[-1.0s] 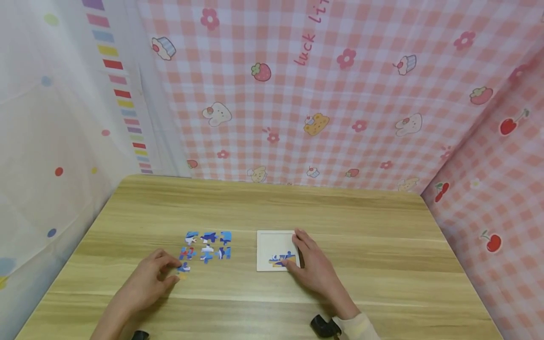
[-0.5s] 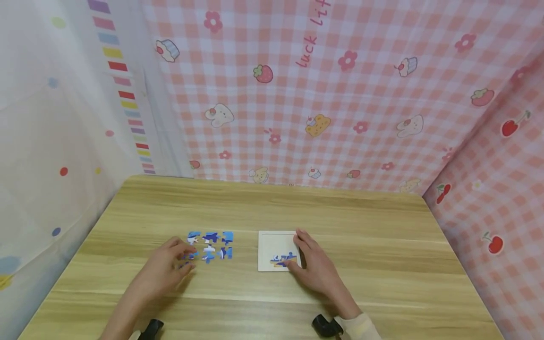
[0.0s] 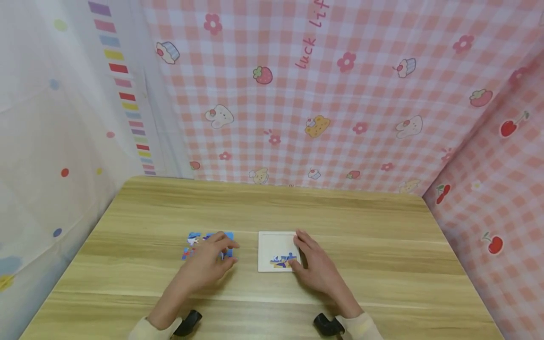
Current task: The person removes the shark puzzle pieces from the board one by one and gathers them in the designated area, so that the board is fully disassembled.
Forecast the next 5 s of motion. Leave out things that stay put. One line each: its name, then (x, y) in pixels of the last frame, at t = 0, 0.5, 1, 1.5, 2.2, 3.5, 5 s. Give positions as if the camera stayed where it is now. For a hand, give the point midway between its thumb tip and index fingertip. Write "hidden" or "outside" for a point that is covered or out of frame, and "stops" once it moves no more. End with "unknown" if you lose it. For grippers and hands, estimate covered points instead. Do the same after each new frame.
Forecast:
blue, white and yellow shark puzzle piece: (278, 262) (278, 262) (278, 262) (279, 261) (279, 261) (240, 259) (204, 272)
left hand: (239, 251) (268, 255) (278, 260) (276, 259) (274, 257) (239, 255) (207, 267)

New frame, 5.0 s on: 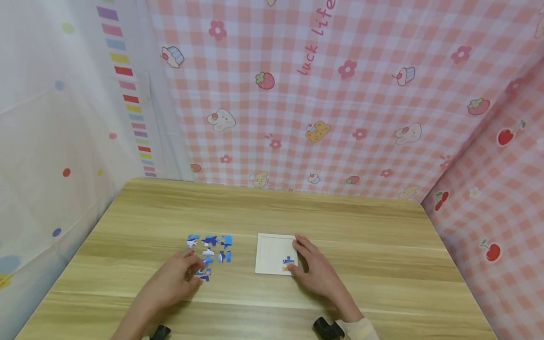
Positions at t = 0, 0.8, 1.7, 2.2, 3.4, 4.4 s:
blue and orange corner puzzle piece: (288, 263) (288, 263) (288, 263) (289, 264) (280, 260) (241, 263)
left hand: (205, 270) (250, 259) (285, 258) (286, 259) (277, 254) (244, 255)

